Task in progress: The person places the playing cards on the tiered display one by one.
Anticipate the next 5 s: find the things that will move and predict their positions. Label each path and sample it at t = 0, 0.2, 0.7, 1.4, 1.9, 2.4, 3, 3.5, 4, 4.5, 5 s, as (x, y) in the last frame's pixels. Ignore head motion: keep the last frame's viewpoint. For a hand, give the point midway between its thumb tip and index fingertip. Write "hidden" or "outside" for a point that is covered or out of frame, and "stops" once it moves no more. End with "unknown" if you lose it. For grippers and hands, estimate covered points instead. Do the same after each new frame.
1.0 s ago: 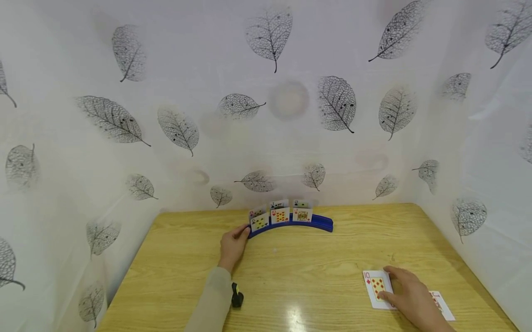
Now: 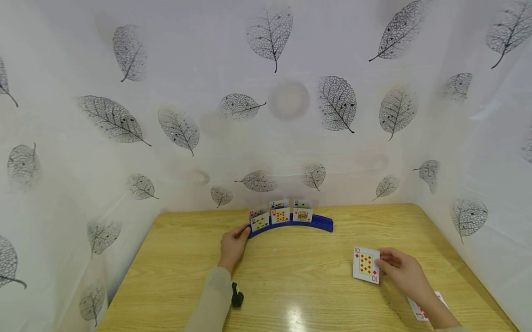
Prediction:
ten of diamonds playing card: (367, 265) (363, 258) (352, 244) (339, 224) (334, 213) (329, 209) (327, 210) stops
right hand: (376, 258) (373, 253) (362, 241) (350, 221) (345, 211) (339, 207) (337, 208) (335, 209) (334, 209) (335, 210) (353, 220)

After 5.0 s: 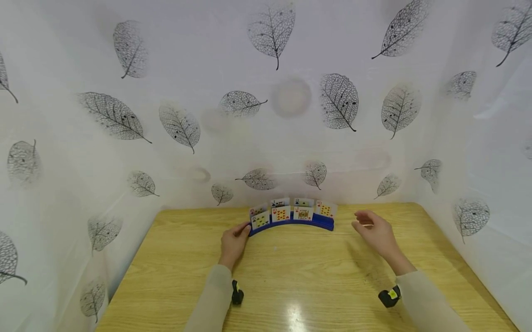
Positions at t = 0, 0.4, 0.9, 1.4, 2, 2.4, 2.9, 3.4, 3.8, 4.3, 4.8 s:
jack of hearts playing card: (433, 300) (433, 300) (433, 300) (433, 300) (433, 300) (433, 300) (429, 300) (428, 302) (429, 300) (414, 293) (394, 273)
right hand: (354, 219) (371, 230) (392, 247) (414, 266) (424, 284) (427, 292) (428, 293) (429, 294) (428, 289) (418, 273) (394, 257)

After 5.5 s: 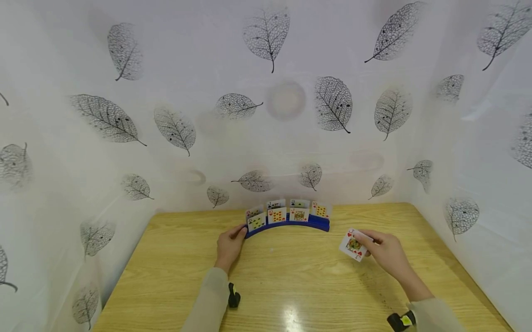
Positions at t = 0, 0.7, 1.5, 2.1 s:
jack of hearts playing card: (355, 245) (331, 229) (324, 219) (323, 216)
right hand: (356, 233) (331, 220) (323, 211) (322, 211)

